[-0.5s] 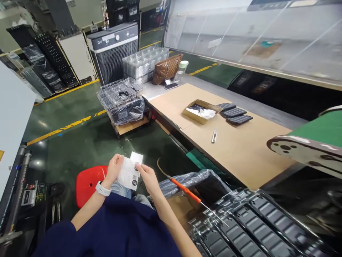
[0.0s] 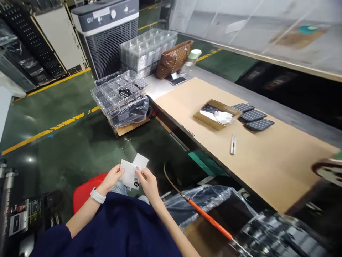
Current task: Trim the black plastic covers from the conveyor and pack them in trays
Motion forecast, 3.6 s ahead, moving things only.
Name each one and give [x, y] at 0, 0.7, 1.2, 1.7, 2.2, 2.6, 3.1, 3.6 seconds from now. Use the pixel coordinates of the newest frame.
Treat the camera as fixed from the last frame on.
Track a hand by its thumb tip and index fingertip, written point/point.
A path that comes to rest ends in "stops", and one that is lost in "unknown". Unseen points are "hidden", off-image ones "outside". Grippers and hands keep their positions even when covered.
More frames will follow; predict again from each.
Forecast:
white printed label with round logo: [130, 175] [112, 143] [127, 134] [139, 127] [134, 126] [131, 126] [130, 119] [134, 125]
white printed label with round logo: hidden [124, 140] [139, 131] [150, 116] [151, 129] [144, 130] [134, 122] [144, 117]
left hand: [127, 169]/[128, 169] [117, 134]/[118, 138] [130, 125]/[130, 128] [135, 117]/[131, 124] unknown
right hand: [136, 170]/[136, 176] [122, 131]/[124, 135] [135, 124]/[135, 125] [150, 109]/[151, 115] [152, 127]/[152, 130] [145, 129]/[146, 130] [136, 122]/[135, 122] [143, 118]/[142, 118]

